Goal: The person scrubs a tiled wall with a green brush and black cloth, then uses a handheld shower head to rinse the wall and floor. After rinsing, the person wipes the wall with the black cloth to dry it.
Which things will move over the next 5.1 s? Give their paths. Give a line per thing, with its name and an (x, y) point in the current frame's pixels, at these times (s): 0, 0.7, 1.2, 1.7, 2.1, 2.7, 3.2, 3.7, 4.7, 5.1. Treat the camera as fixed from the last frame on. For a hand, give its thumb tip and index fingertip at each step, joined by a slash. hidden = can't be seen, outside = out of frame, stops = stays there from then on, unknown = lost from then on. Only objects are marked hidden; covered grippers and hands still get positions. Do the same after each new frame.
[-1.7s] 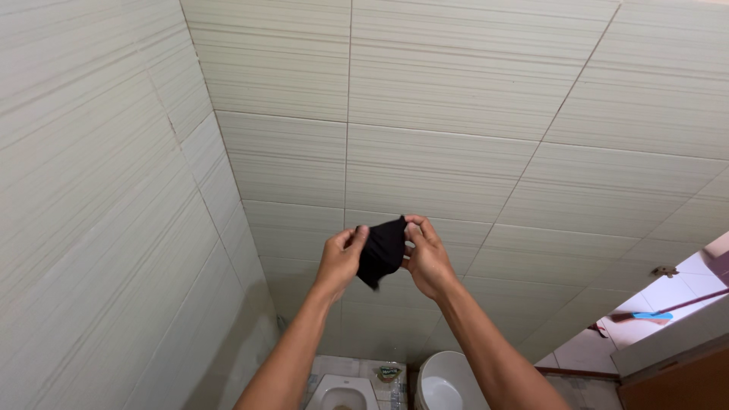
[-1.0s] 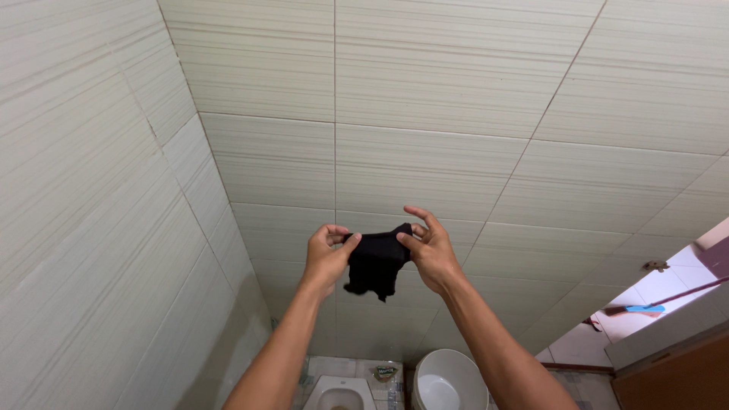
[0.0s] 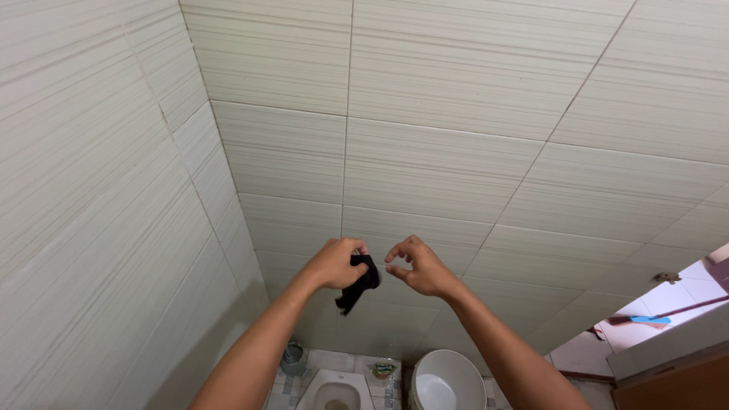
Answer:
black cloth: (360, 282) (355, 279) (259, 149) (412, 115) (559, 156) (507, 271) (545, 257) (541, 259) (700, 142) (526, 123)
left hand: (364, 266)/(363, 259) (361, 249)/(359, 259) (274, 165)/(275, 164) (448, 146)/(443, 133) (558, 194)/(569, 171) (530, 231)/(525, 251) (559, 215)/(543, 225) (580, 211)/(565, 207) (449, 152)/(443, 86) (431, 154)/(423, 96)
right hand: (385, 273)/(387, 258) (374, 246)/(372, 240) (404, 247)/(400, 247) (498, 277)/(490, 280) (548, 274)/(537, 277) (536, 257)/(533, 244) (607, 238)/(585, 231) (576, 248)/(561, 250) (660, 119)/(713, 128) (484, 143)/(520, 107)

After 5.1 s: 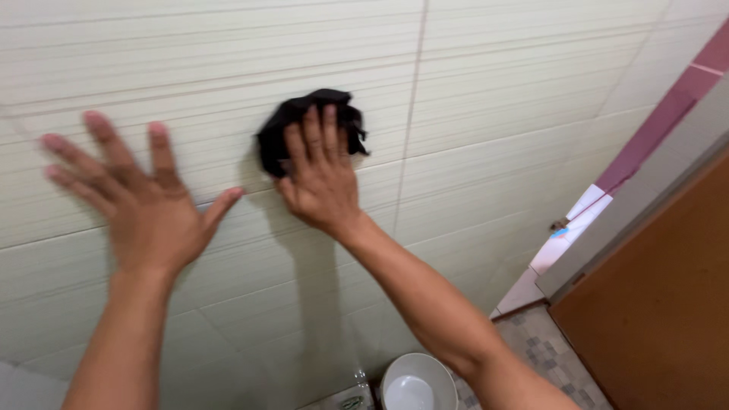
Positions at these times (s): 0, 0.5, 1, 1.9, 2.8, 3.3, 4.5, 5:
black cloth: (311, 130) (616, 142) (557, 187) (519, 193) (460, 171) (122, 252) outside (169, 263)
left hand: (225, 198)/(149, 142) (433, 269)/(445, 225) (492, 222)/(517, 192) (428, 292)/(437, 260) (221, 389)/(182, 354) outside outside outside
right hand: (276, 167)/(292, 114) (599, 129)/(618, 127) (521, 202)/(537, 196) (472, 206)/(488, 197) (422, 163)/(463, 152) (97, 299)/(105, 253) outside (141, 290)/(157, 247)

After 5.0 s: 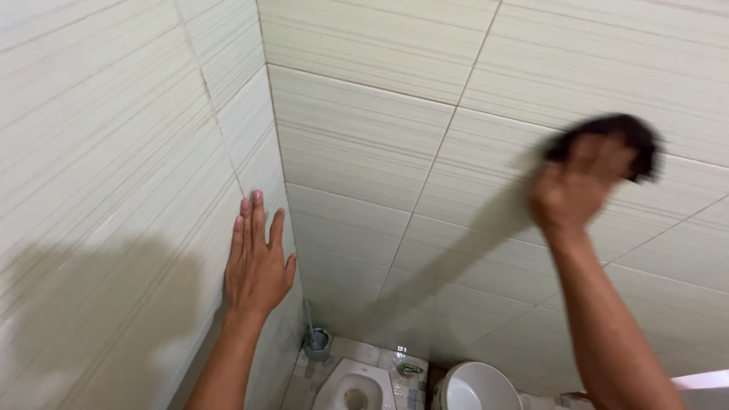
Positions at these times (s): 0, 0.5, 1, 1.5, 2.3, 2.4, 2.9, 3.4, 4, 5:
black cloth: (605, 147) (415, 135) (365, 176) (605, 197) (409, 178) (413, 174) (507, 173) outside outside (398, 166)
left hand: (295, 255)/(277, 208) (294, 254)/(276, 207) (314, 247)/(293, 202) (416, 199)/(415, 150) (362, 215)/(363, 175) (368, 221)/(365, 177) (456, 230)/(439, 192) (687, 244)/(703, 204) (642, 271)/(644, 233) (333, 310)/(338, 274)
right hand: (557, 159)/(596, 132) (375, 155)/(391, 126) (357, 196)/(347, 175) (565, 190)/(605, 179) (378, 193)/(383, 177) (381, 182)/(392, 173) (487, 181)/(498, 159) outside outside (375, 192)/(380, 162)

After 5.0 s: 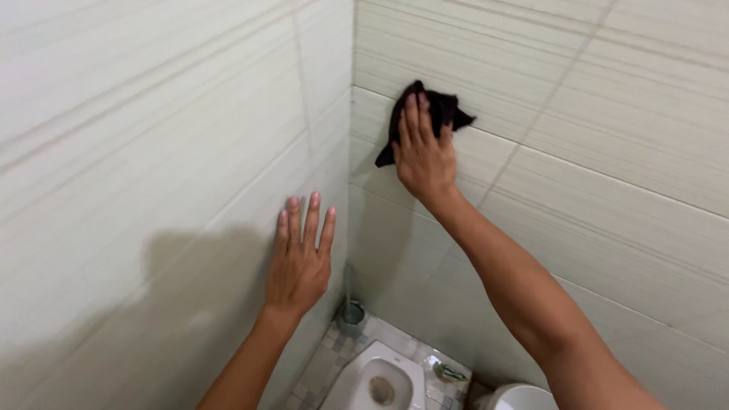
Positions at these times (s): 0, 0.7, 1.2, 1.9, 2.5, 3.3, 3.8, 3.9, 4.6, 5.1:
black cloth: (424, 117) (447, 214) (694, 296) outside outside outside outside hidden hidden hidden
left hand: (317, 247)/(328, 209) (321, 251)/(333, 210) (558, 267)/(588, 233) outside outside outside outside outside outside outside
right hand: (394, 143)/(405, 109) (450, 227)/(432, 203) (671, 307)/(673, 283) outside outside outside outside unknown

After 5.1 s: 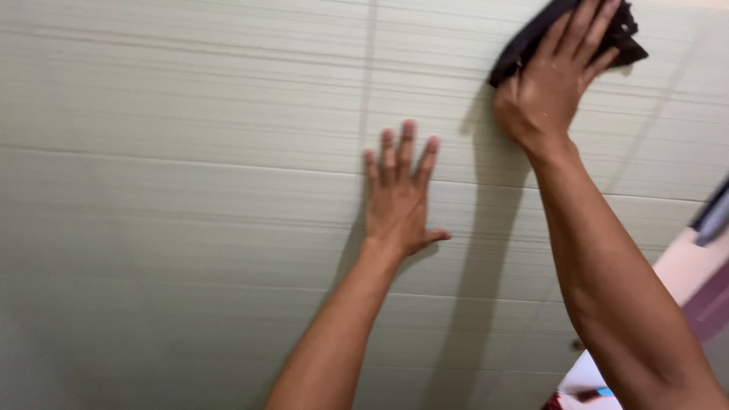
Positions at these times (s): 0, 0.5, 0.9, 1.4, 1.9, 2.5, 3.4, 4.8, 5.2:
black cloth: (567, 34) (248, 56) (56, 113) outside (11, 294) (67, 356) (299, 309) (517, 327) (397, 310)
left hand: (446, 236)/(426, 138) (155, 288)/(106, 225) outside outside outside outside (36, 360)/outside (387, 365)/(391, 324) (274, 392)/(265, 344)
right hand: (520, 66)/(575, 6) (210, 74)/(227, 20) (28, 148)/(37, 100) outside outside (81, 373)/(43, 357) (302, 321)/(281, 307) (505, 317)/(526, 326) (373, 305)/(405, 311)

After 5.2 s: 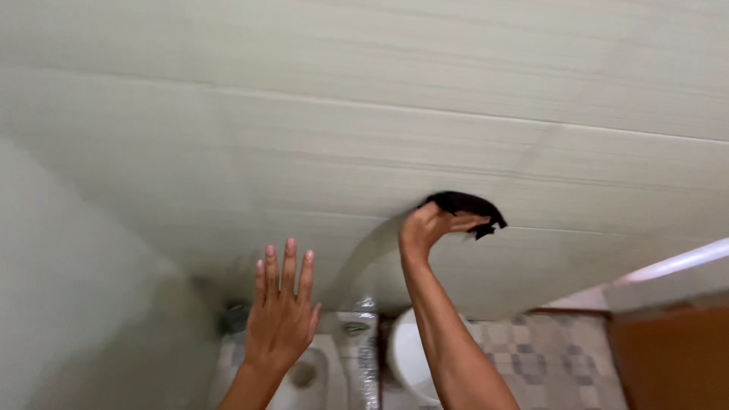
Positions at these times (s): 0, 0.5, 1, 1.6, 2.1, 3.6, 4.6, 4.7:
black cloth: (468, 212) (152, 169) (209, 219) (477, 257) (653, 282) (352, 275) (453, 288) (525, 297)
left hand: (320, 308)/(306, 256) (100, 387)/(30, 343) (125, 370)/(49, 328) (379, 306)/(357, 259) (511, 313)/(514, 266) outside/(126, 389) (372, 374)/(353, 314) (429, 365)/(421, 304)
right hand: (437, 203)/(478, 213) (143, 205)/(137, 178) (235, 232)/(187, 219) (484, 268)/(469, 251) (643, 276)/(660, 286) (367, 256)/(344, 242) (504, 275)/(460, 269) (579, 284)/(526, 273)

